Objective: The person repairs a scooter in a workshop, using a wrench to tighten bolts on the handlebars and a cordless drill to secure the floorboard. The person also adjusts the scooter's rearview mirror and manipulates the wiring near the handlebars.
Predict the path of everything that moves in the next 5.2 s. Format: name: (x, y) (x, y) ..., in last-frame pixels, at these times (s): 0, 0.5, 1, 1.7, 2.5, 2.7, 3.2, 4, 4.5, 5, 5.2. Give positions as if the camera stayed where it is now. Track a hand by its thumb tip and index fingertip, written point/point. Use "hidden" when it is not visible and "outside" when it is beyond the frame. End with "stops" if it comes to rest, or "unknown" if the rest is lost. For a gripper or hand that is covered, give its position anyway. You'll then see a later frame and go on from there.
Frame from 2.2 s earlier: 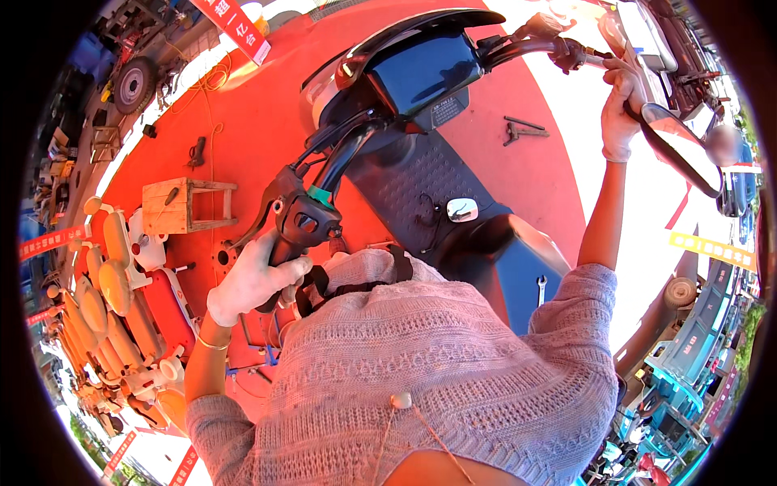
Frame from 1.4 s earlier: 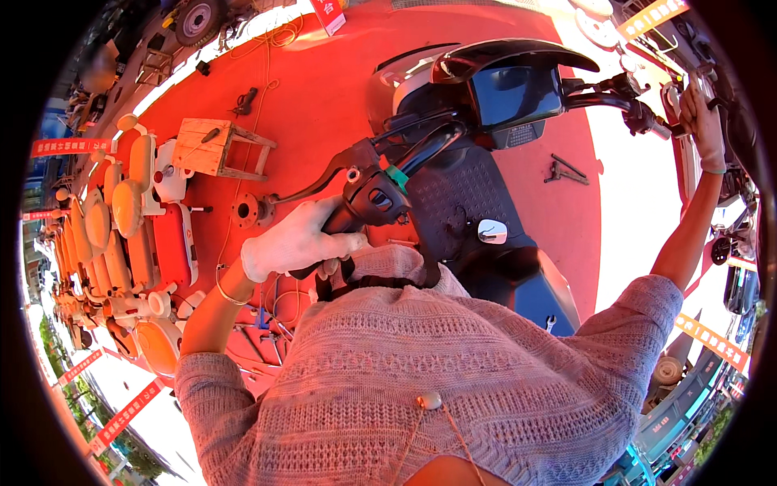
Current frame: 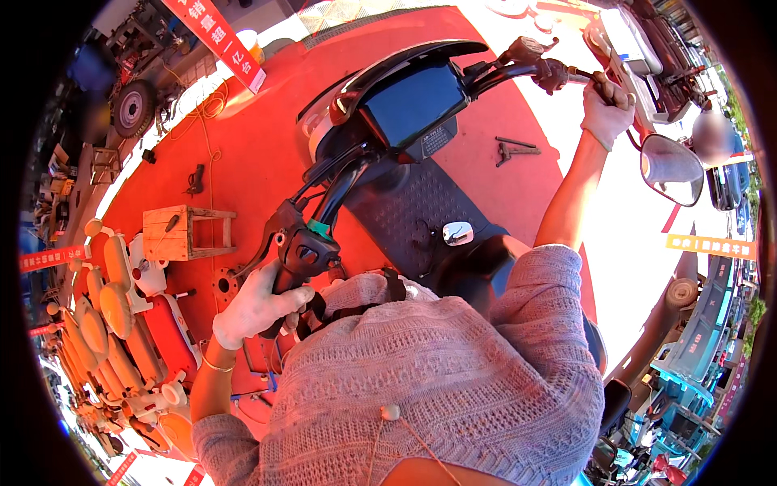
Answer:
black rearview mirror: (671, 170) (683, 57) (673, 103) (685, 95) (669, 120) (659, 126) (665, 180) hidden hidden (532, 192) (442, 219)
left hand: (308, 291)/(305, 280) (305, 294)/(302, 283) (306, 293)/(299, 285) (305, 295)/(303, 287) (305, 294)/(303, 282) (308, 288)/(305, 277) (307, 290)/(305, 279) (308, 292)/(305, 281) (307, 290)/(303, 282) (303, 291)/(287, 264) (302, 291)/(284, 267)
right hand: (630, 94)/(619, 106) (592, 20)/(591, 41) (598, 53)/(599, 47) (611, 61)/(610, 66) (589, 56)/(589, 61) (597, 71)/(593, 74) (616, 107)/(616, 107) (609, 58)/(607, 63) (601, 14)/(597, 24) (553, 228)/(532, 236) (456, 236)/(453, 249)

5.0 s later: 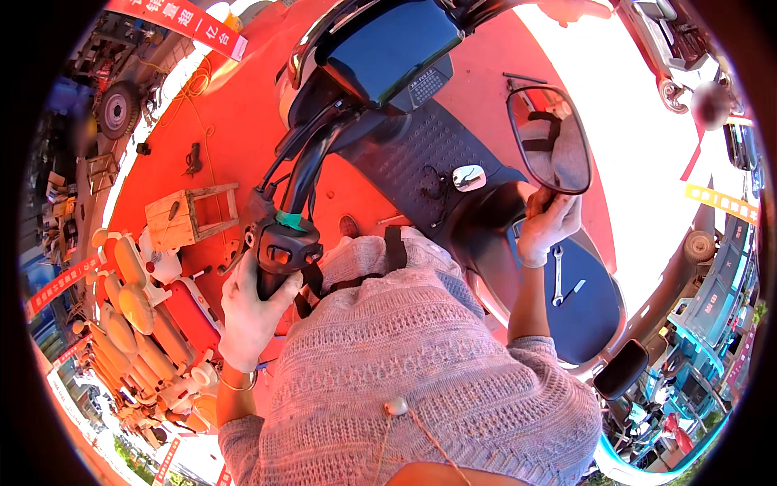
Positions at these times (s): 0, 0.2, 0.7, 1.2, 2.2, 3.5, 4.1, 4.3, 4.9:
black rearview mirror: (549, 140) (449, 167) (432, 139) (440, 168) hidden hidden hidden hidden hidden
scooter handlebar with display: (391, 49) (391, 50) (394, 54) (361, 62) hidden hidden hidden hidden hidden
left hand: (294, 276)/(273, 250) (293, 276)/(270, 252) (296, 293)/(252, 264) (307, 286)/(263, 253) (200, 328)/(205, 319) (117, 170)/(121, 168) (152, 57)/(155, 55) (174, 13)/(178, 13) outside
right hand: (575, 183)/(551, 191) (465, 185)/(463, 199) (435, 156)/(438, 149) (444, 175)/(447, 175) (244, 219)/(251, 218) (256, 111)/(254, 113) (296, 72)/(295, 72) (295, 19)/(294, 21) outside

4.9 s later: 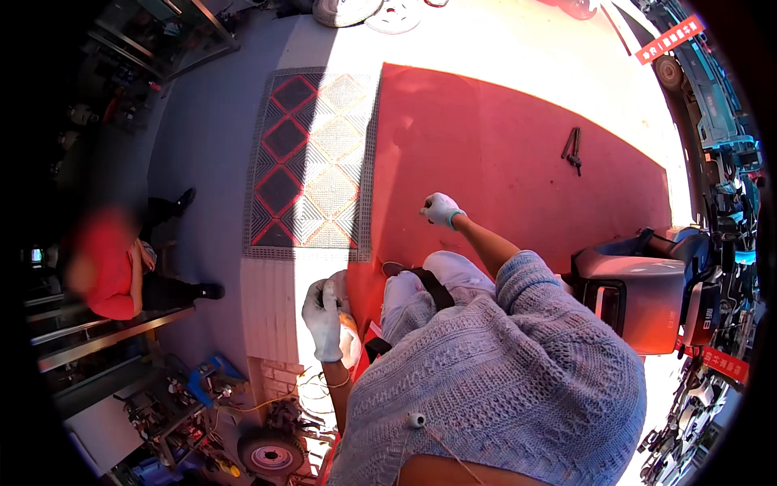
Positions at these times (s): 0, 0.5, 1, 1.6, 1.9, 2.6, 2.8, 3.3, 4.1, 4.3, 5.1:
blue cordless drill: hidden hidden hidden hidden (159, 70) (159, 70) (159, 70) (163, 70) (122, 70) (112, 79) (90, 90)
left hand: (330, 283)/(334, 286) (220, 138)/(219, 136) (159, 113)/(159, 116) (125, 85)/(128, 85) (125, 119)/(128, 121) (121, 102)/(120, 107) (127, 99)/(125, 102) (132, 97)/(131, 101) (119, 95)/(123, 98) (113, 98)/(119, 101) (106, 68)/(104, 79)
right hand: (422, 211)/(429, 215) (430, 153)/(427, 151) (186, 67)/(187, 70) (245, 35)/(243, 31) (158, 52)/(159, 53) (145, 64)/(148, 64) (151, 65)/(153, 65) (162, 65)/(166, 66) (126, 68)/(125, 70) (112, 79)/(110, 84) (91, 76)/(87, 84)

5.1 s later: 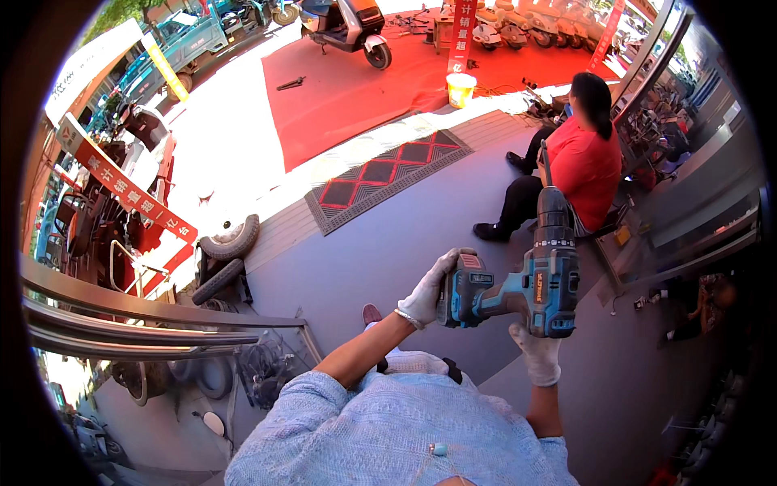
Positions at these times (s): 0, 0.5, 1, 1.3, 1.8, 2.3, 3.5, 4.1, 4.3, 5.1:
blue cordless drill: (534, 282) (439, 118) (394, 40) (396, 29) (406, 15) (411, 9) outside outside outside (436, 11)
left hand: (451, 253)/(474, 255) (355, 61)/(386, 60) (360, 10)/(366, 11) (369, 3)/(373, 4) outside (389, 6)/(397, 6) outside outside outside outside
right hand: (516, 319)/(537, 282) (405, 104)/(405, 90) (382, 34)/(378, 36) (381, 19)/(380, 23) (397, 6)/(395, 11) outside outside outside outside outside

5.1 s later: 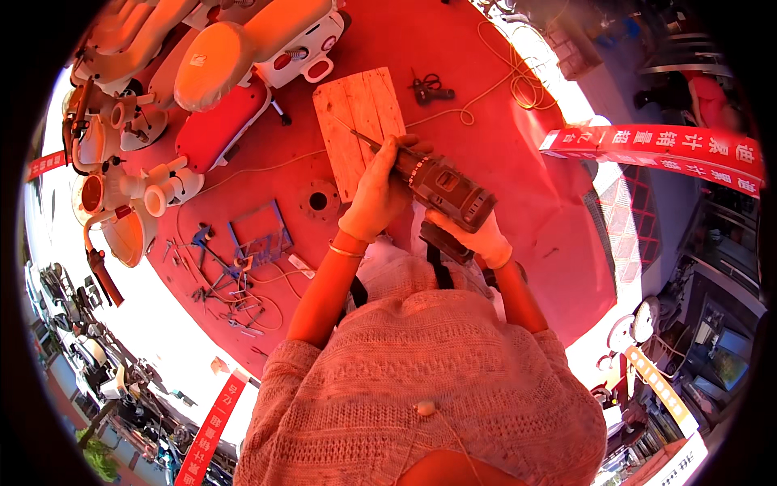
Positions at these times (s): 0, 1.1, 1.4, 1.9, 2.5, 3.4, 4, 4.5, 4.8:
blue cordless drill: (444, 197) (469, 75) stops
dark gray cordless drill: (431, 91) (425, 93) (428, 89) (507, 142) (460, 432) outside outside outside outside
left hand: (394, 143)/(419, 141) (373, 75)/(363, 83) (372, 77)/(367, 80) (491, 133)/(509, 134) (478, 408)/(496, 389) (425, 471)/(455, 470) outside/(478, 482) (447, 467)/(493, 453) (450, 473)/(491, 460)
right hand: (431, 215)/(438, 188) (435, 106)/(433, 93) (434, 113)/(441, 104) (487, 205)/(471, 175) (440, 421)/(454, 387) (403, 462)/(426, 436) (435, 469)/(451, 432) (434, 456)/(452, 417) (421, 470)/(442, 442)

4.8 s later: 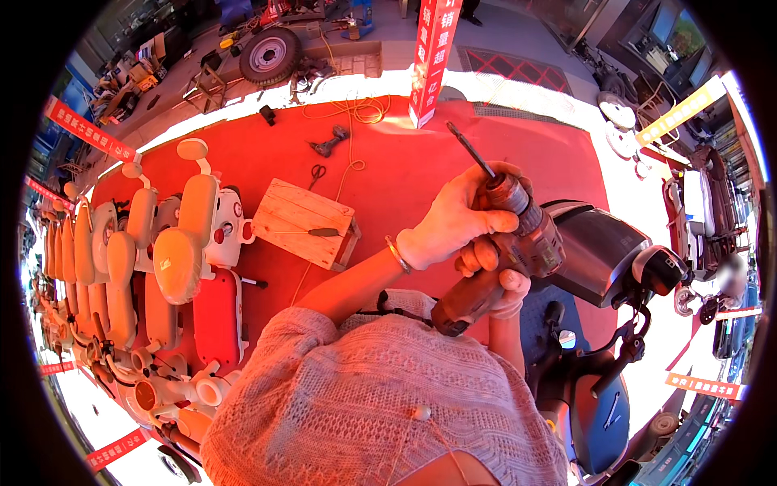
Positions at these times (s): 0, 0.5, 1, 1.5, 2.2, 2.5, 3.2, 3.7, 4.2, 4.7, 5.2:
dark gray cordless drill: (516, 241) (522, 251) (501, 285) (481, 408) (461, 456) (481, 444) (517, 417) (615, 371) (601, 320) (596, 316) (603, 317)
scooter handlebar with display: (641, 301) (641, 301) (641, 301) (641, 301) (626, 316) (643, 311) (667, 295) (653, 284) stops
left hand: (513, 225)/(518, 179) (519, 230)/(527, 192) (502, 241)/(511, 236) (508, 373)/(508, 372) (620, 354)/(612, 362) (632, 318)/(620, 332) (666, 236)/(649, 250) (602, 275)/(608, 255) (602, 271)/(611, 236) stops
right hand: (515, 278)/(488, 236) (527, 281)/(499, 239) (492, 304)/(477, 264) (484, 422)/(492, 401) (469, 463)/(473, 450) (487, 453)/(493, 439) (528, 426)/(528, 409) (607, 374)/(611, 358) (597, 326)/(600, 309) (588, 322)/(596, 309) (597, 325)/(602, 308)

